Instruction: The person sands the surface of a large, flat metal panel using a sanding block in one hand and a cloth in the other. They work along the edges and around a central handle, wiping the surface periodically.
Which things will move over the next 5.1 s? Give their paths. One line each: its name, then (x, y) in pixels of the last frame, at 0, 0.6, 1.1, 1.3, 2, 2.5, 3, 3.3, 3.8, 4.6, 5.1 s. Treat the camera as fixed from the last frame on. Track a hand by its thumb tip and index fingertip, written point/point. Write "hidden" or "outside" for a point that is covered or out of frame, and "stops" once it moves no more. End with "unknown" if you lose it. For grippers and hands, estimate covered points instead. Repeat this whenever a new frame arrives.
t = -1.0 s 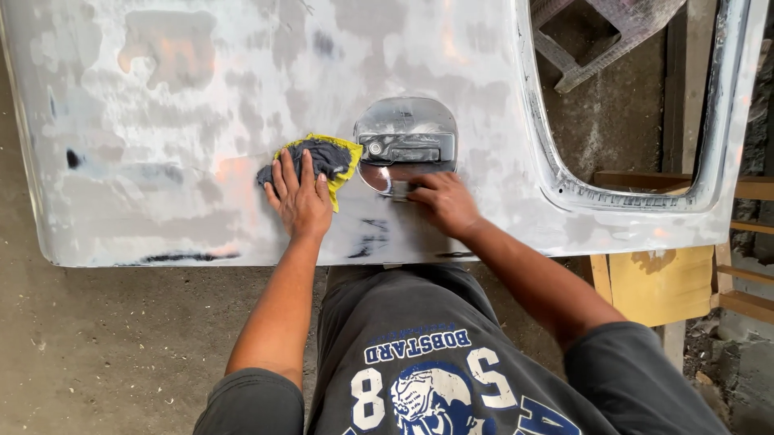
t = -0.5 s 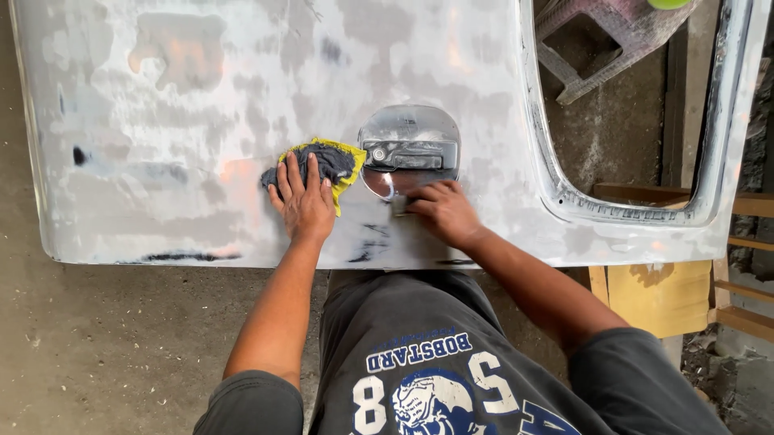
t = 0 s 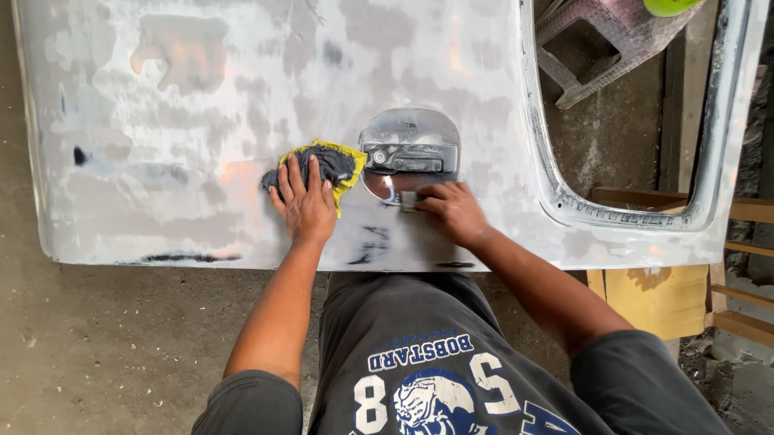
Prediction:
gray cloth with yellow trim: (318, 170) (334, 164) (333, 166) (333, 166) (333, 164) (334, 164) (333, 163) (334, 165) (335, 165) (327, 163) (326, 163)
small gray sanding block: (411, 201) (431, 205) (431, 205) (392, 208) (400, 205) (413, 196) (403, 191) (406, 189) (406, 187) (404, 190) (420, 190)
left hand: (328, 187)/(313, 158) (356, 179)/(341, 149) (356, 180)/(341, 150) (355, 179)/(341, 150) (356, 181)/(341, 151) (357, 181)/(342, 151) (356, 180)/(342, 149) (357, 181)/(342, 152) (348, 178)/(340, 150) (334, 177)/(323, 151) (335, 180)/(322, 153)
right hand: (429, 216)/(419, 207) (446, 214)/(438, 209) (446, 213)/(440, 210) (415, 217)/(402, 210) (422, 213)/(410, 209) (428, 207)/(417, 196) (420, 198)/(412, 188) (425, 200)/(413, 187) (424, 198)/(413, 183) (421, 199)/(406, 188) (437, 198)/(423, 184)

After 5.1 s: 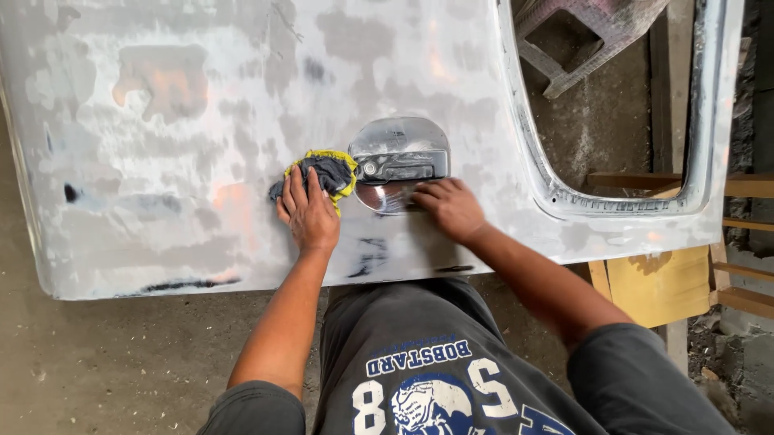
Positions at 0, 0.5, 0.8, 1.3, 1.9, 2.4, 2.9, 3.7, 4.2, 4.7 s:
gray cloth with yellow trim: (316, 179) (316, 179) (316, 178) (315, 179) (315, 178) (337, 184) (345, 186) stops
small gray sanding block: (412, 198) (425, 194) (372, 206) (368, 214) (385, 215) (384, 225) (377, 221) (431, 202) (448, 200) (439, 204)
left hand: (326, 195)/(311, 169) (325, 193)/(312, 168) (325, 195)/(311, 168) (326, 195)/(312, 169) (327, 194)/(312, 167) (356, 205)/(347, 177) (358, 207)/(353, 180) stops
right hand: (429, 205)/(414, 192) (443, 203)/(427, 191) (389, 219)/(377, 207) (394, 228)/(377, 215) (408, 227)/(387, 213) (401, 234)/(382, 224) (396, 235)/(379, 221) (442, 215)/(432, 204) (456, 214)/(443, 205) (453, 217)/(437, 208)

